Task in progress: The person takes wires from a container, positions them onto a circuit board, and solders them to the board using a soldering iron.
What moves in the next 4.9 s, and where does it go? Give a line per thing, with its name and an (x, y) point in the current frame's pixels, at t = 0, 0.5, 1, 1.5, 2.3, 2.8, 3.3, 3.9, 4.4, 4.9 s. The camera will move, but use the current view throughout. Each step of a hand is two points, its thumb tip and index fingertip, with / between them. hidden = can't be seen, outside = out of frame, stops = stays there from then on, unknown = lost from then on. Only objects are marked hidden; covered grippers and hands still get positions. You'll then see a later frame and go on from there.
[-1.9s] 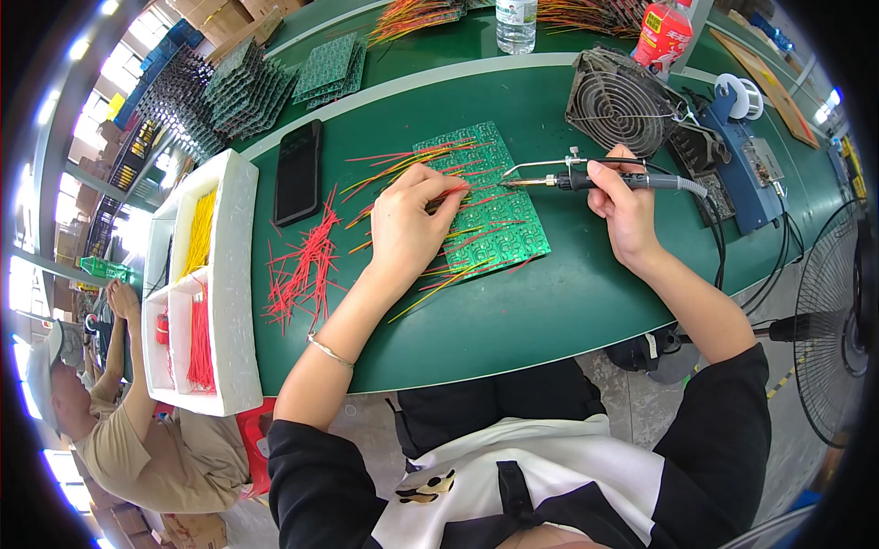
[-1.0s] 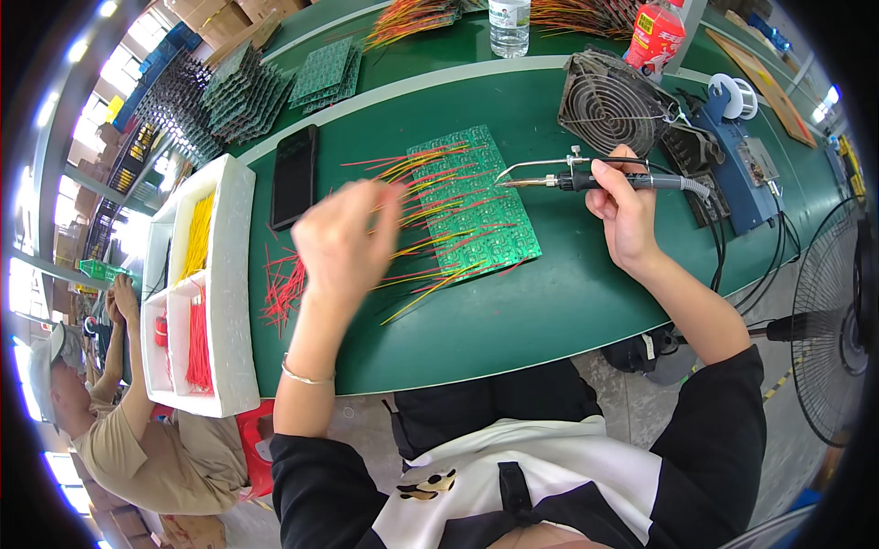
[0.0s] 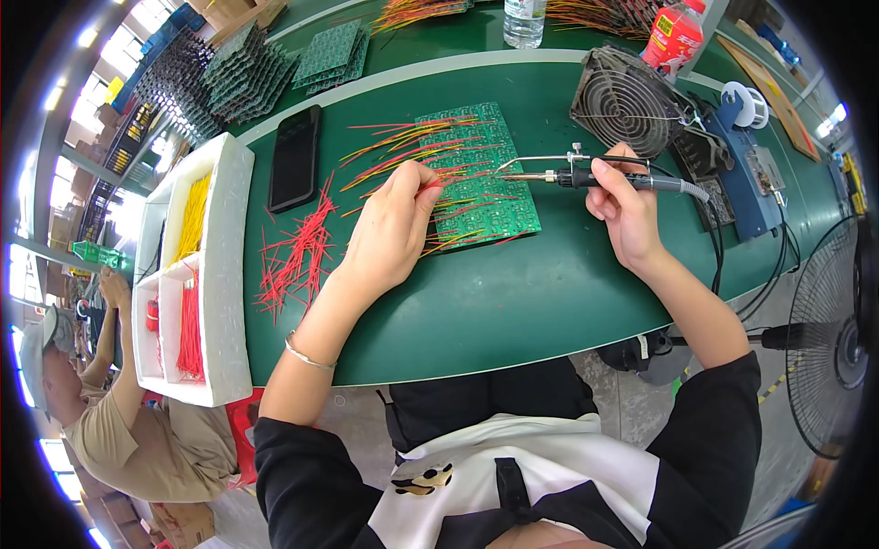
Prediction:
small bunch of red wires: (442, 177) (432, 190) (442, 202) (439, 201) (440, 201) (440, 201) (445, 200) (444, 199) (437, 178) (459, 209)
left hand: (438, 195)/(429, 187) (440, 193)/(434, 187) (442, 205)/(440, 199) (446, 202)/(451, 194) (445, 202)/(453, 192) (446, 202)/(454, 192) (446, 201)/(455, 192) (446, 201)/(457, 192) (428, 185)/(433, 180) (455, 222)/(444, 219)
right hand: (598, 162)/(610, 175) (586, 165)/(596, 176) stops

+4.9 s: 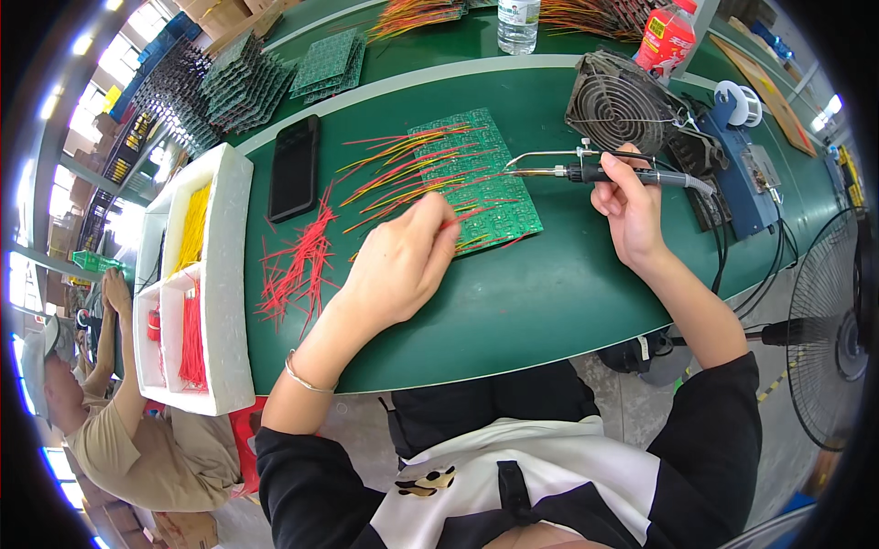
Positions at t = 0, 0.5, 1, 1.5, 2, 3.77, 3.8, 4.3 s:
soldering iron: (599, 173) (598, 175) (597, 178) (583, 189) (580, 192) (578, 196) (578, 196) hidden
green circuit board with wires: (474, 180) (471, 164) stops
small bunch of red wires: (459, 217) (458, 221) (448, 198) (434, 216) stops
left hand: (454, 229)/(444, 226) (457, 236)/(440, 227) (434, 210)/(430, 208) (439, 216)/(442, 212) stops

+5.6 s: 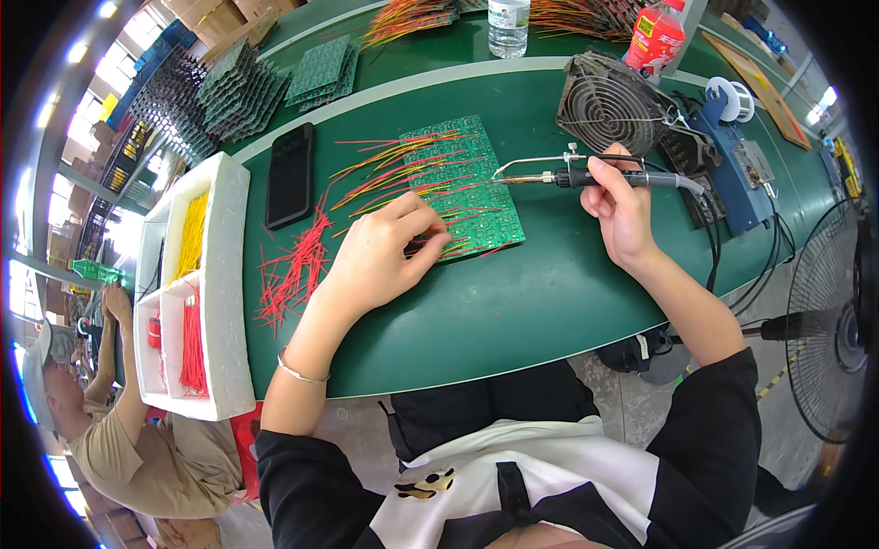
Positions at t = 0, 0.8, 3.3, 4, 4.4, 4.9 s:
soldering iron: (588, 178) (601, 178) hidden (583, 188) (590, 170) (628, 179)
small bunch of red wires: (431, 239) (437, 190) (443, 212) (443, 212) hidden hidden
left hand: (438, 237)/(432, 234) (418, 198)/(430, 195) (443, 212)/(448, 206) (442, 211)/(449, 205) (442, 209)/(446, 204) outside

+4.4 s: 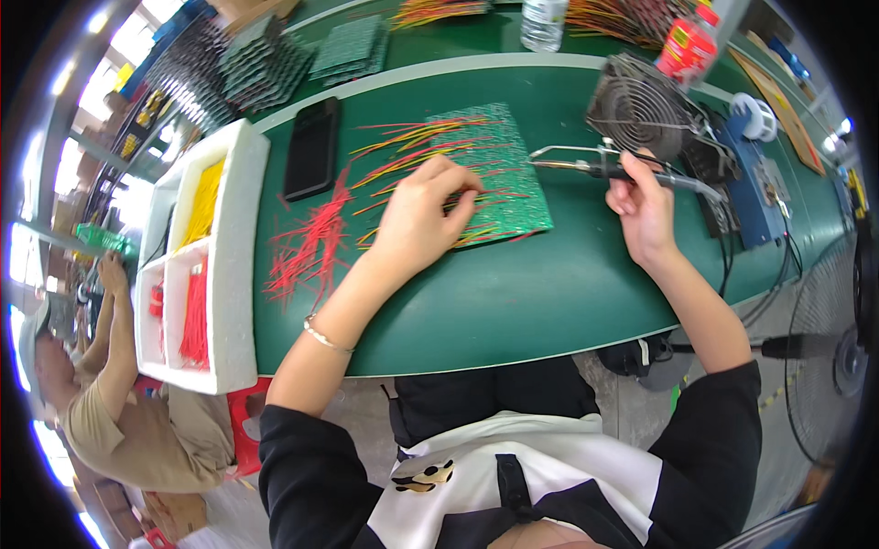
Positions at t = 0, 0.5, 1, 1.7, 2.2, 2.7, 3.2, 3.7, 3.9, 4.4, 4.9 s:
soldering iron: (621, 172) (656, 185) (626, 171) (616, 155) (637, 166) (648, 172) (639, 179) (635, 185) (633, 183) (631, 157) (598, 144)
small bunch of yellow wires: hidden hidden hidden hidden hidden hidden (161, 151) (143, 158) (143, 147) (426, 85) (439, 126)
left hand: (473, 194)/(478, 189) outside unknown
right hand: (630, 158)/(637, 173) (641, 165)/(643, 177) (630, 156)/(632, 168) (634, 149)/(633, 155) (642, 154)/(642, 169) (651, 162)/(653, 176) (645, 162)/(651, 178) (640, 168)/(647, 184) (639, 167)/(645, 183) (624, 140)/(632, 155) (592, 129)/(599, 142)

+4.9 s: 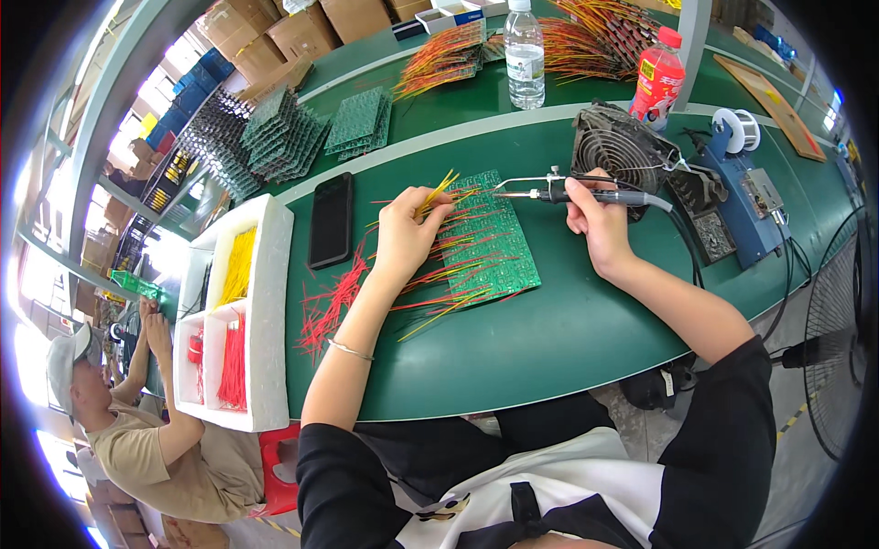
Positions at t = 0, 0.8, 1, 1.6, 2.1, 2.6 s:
small bunch of yellow wires: (435, 196) (466, 207) stops

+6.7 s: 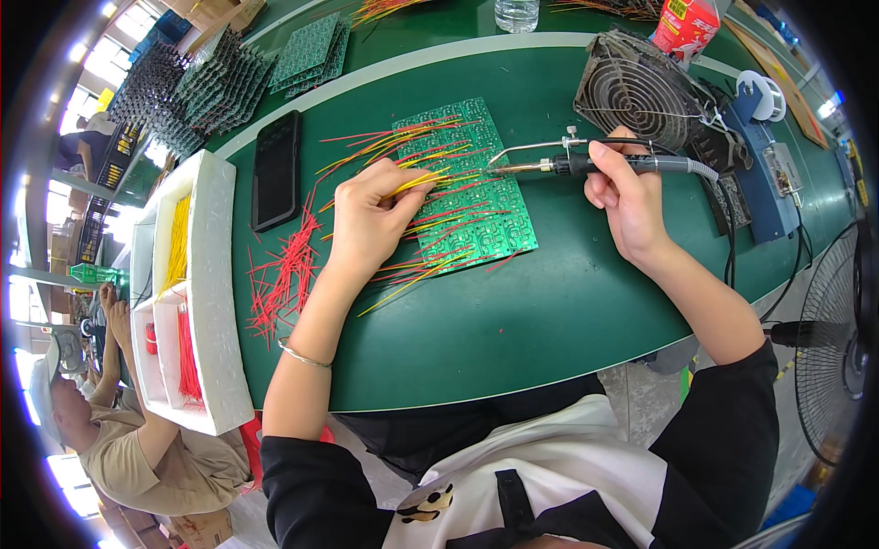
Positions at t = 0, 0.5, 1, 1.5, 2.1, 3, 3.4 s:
soldering iron: (600, 165) (600, 165) (599, 169) (605, 162) (611, 158) (623, 174) (619, 180)
green circuit board with wires: (464, 184) (464, 184) (464, 184) (464, 184) (464, 183) (457, 162) (457, 162)
small bunch of yellow wires: hidden (420, 181) (420, 182) (421, 176) (460, 229) (439, 200) (426, 195)
right hand: (596, 145)/(606, 159) (595, 146)/(606, 160) (592, 151)/(605, 165) (600, 142)/(611, 158) (607, 137)/(615, 153) (621, 153)/(634, 167) (618, 158)/(629, 171)

